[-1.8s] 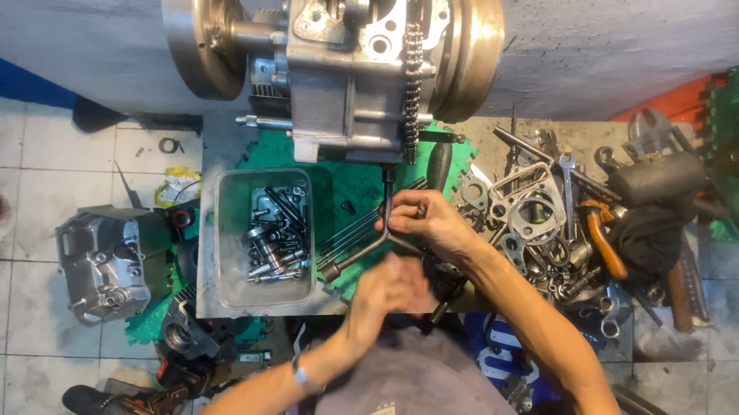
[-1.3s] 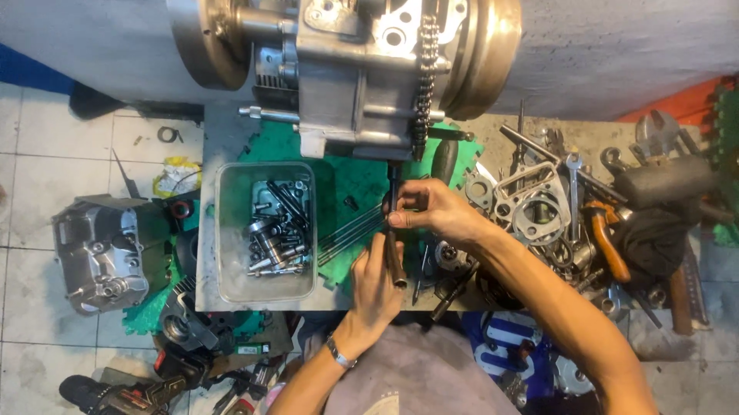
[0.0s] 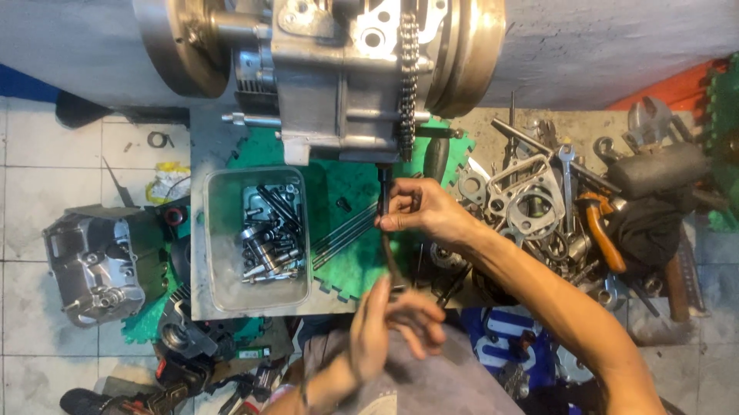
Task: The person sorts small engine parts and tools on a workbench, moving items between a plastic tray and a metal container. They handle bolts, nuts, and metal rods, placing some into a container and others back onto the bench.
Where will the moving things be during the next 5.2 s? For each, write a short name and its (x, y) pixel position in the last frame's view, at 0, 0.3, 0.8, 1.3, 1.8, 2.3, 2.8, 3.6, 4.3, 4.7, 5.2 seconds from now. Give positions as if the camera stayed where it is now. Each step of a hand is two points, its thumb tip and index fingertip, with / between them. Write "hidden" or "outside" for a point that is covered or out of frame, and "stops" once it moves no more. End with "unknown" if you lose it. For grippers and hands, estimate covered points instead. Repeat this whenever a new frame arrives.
Y-shaped socket wrench: (385, 229) (379, 240) (381, 240) (379, 237) (378, 239) (381, 237) (380, 236) (462, 232) (489, 217) stops
left hand: (409, 324)/(407, 301) (378, 292)/(376, 260) (363, 244)/(414, 267) (375, 278)/(345, 292) (391, 184)/(390, 188) (384, 178)/(384, 167) (362, 174)/(376, 173) (385, 183)/(387, 190) (380, 189)/(391, 193) (393, 182)/(387, 188) (391, 217)/(383, 214)
right hand: (382, 227)/(389, 221) (372, 231)/(381, 225) (381, 222)/(381, 220) (377, 226)/(379, 218) (371, 223)/(375, 213) (374, 230)/(378, 228) (377, 234)/(377, 229) (442, 221)/(446, 222) (484, 203)/(500, 182) (421, 193)/(434, 184) (402, 209)/(397, 191)

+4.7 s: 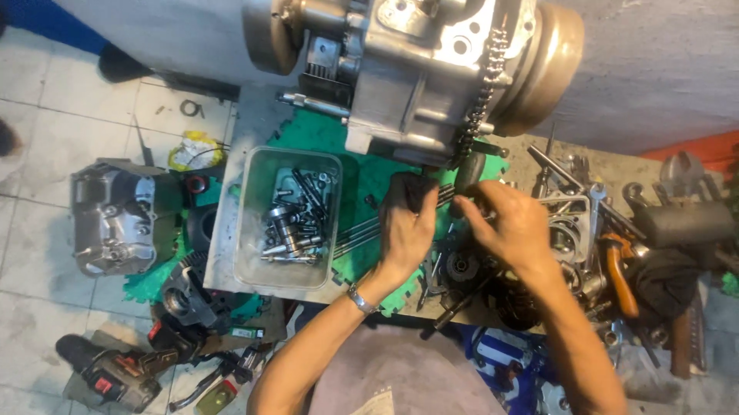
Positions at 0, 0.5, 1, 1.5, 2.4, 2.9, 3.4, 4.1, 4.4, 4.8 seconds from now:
short steel bolt: (420, 198) (422, 204) (383, 195) hidden hidden hidden hidden (387, 230) (267, 210) hidden
left hand: (434, 186)/(425, 191) (423, 220)/(415, 215) (396, 295)/(387, 279) (220, 252)/(218, 246) (341, 306)/(335, 300) (343, 302)/(337, 297) (327, 289)/(322, 285) (382, 237)/(378, 219) (280, 217)/(275, 214) (279, 255)/(280, 244)
right hand: (459, 202)/(472, 196) (438, 214)/(436, 196) (401, 209)/(384, 190) (374, 230)/(356, 211) (291, 199)/(290, 208) (286, 205)/(264, 193) (284, 247)/(270, 236) (405, 227)/(399, 213) (428, 215)/(424, 205) (419, 225)/(417, 217)

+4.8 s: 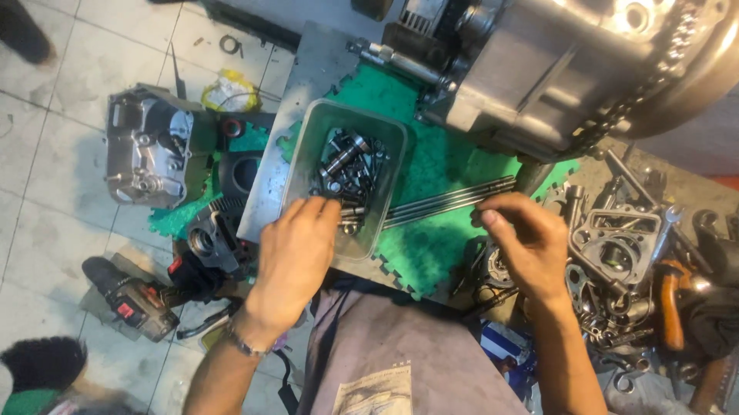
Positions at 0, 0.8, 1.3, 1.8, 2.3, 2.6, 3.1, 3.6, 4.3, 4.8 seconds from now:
clear plastic parts tray: (344, 179) (344, 179) (344, 179) (344, 179) (344, 179) (344, 179) (344, 179) (344, 179) (341, 180) (337, 212)
silver cylinder gasket: (618, 248) (618, 248) (618, 248) (618, 248) (618, 248) (622, 237) (671, 228) (646, 232) stops
left hand: (328, 219)/(331, 207) (329, 218)/(324, 216) (304, 196)/(307, 177) (442, 285)/(458, 269) (550, 253)/(545, 235) (531, 254)/(550, 238) (543, 245)/(558, 233) (495, 278)/(486, 270) (284, 200)/(287, 195) (285, 241)/(281, 197)
right hand: (485, 215)/(483, 206) (485, 211)/(485, 202) (473, 213)/(473, 206) (668, 232)/(683, 220) (673, 278)/(690, 272) (640, 263)/(666, 251) (696, 253)/(709, 249) (683, 261)/(704, 270) (380, 198)/(386, 187) (387, 216)/(373, 198)

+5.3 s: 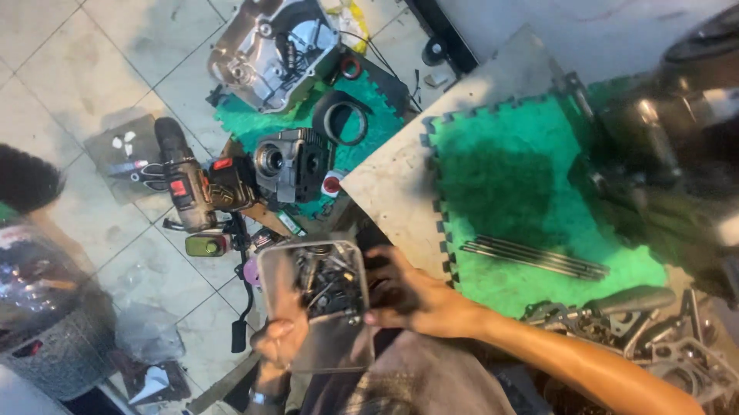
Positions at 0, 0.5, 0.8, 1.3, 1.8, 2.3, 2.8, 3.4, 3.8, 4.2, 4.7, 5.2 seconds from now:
clear plastic parts tray: (315, 304) (248, 298) (286, 233) (391, 14) (398, 81) (386, 89) stops
left hand: (285, 330)/(292, 292) (263, 309)/(260, 300) (272, 267)/(236, 227) (357, 36)/(343, 1) (374, 104)/(367, 85) (349, 106)/(342, 92) (498, 233)/(521, 206) (693, 404)/(717, 401) outside (595, 385)/(613, 370) outside/(630, 402) (564, 367)/(564, 335)
right hand: (369, 322)/(361, 254) (310, 297)/(293, 258) (327, 226)/(310, 183) outside (400, 68)/(407, 64) (368, 46)/(385, 28) (516, 233)/(540, 185) outside outside outside outside outside/(623, 400)

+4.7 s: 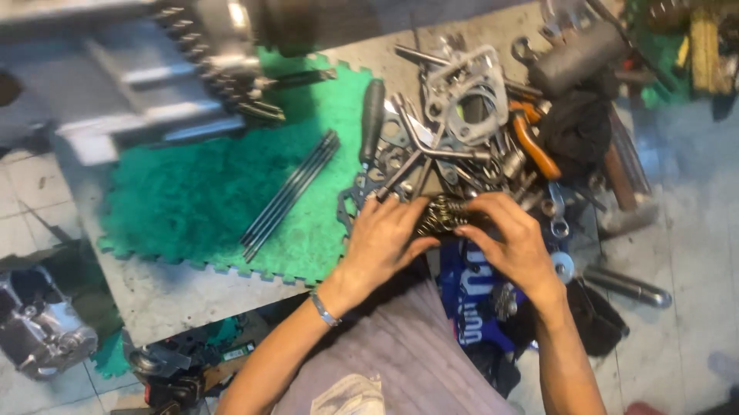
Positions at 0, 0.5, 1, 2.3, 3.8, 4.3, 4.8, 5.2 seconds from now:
black cup of valve springs: (441, 216) (441, 216) hidden hidden (437, 214) (427, 214) (418, 210) (311, 212)
left hand: (434, 240)/(423, 193) (272, 300)/(250, 280) (138, 413)/outside (243, 260)/(238, 246) (365, 219)/(367, 188) (410, 222)/(413, 198) (397, 205)/(397, 177) (282, 189)/(313, 177)
right hand: (458, 229)/(466, 204) (445, 213)/(441, 185) (205, 289)/(187, 286) (286, 240)/(255, 231) (426, 238)/(459, 183) (415, 237)/(439, 180) (404, 222)/(440, 174) (303, 239)/(293, 174)

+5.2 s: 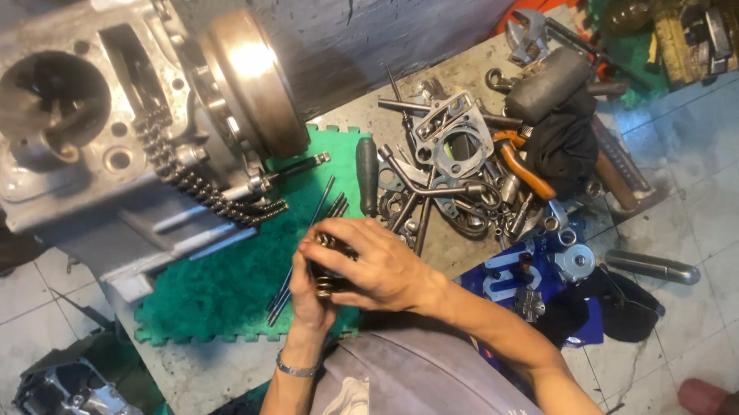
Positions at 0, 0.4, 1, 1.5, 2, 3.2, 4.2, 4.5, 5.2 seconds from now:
black cup of valve springs: (329, 265) (289, 277) (283, 279) (324, 293) (316, 269) (310, 269) (281, 296) (261, 324) (313, 298)
left hand: (299, 248)/(325, 230) (269, 266)/(293, 247) (256, 263)/(279, 246) (317, 301)/(320, 262) (329, 277)/(295, 241) (283, 286)/(300, 239) (262, 298)/(287, 266) (246, 305)/(267, 282) (306, 284)/(323, 269)
right hand: (328, 302)/(309, 249) (286, 311)/(279, 282) (316, 276)/(305, 244) (312, 308)/(310, 283) (335, 239)/(311, 237) (339, 228)/(330, 234) (250, 359)/(214, 319) (252, 380)/(202, 341) (288, 339)/(253, 306)

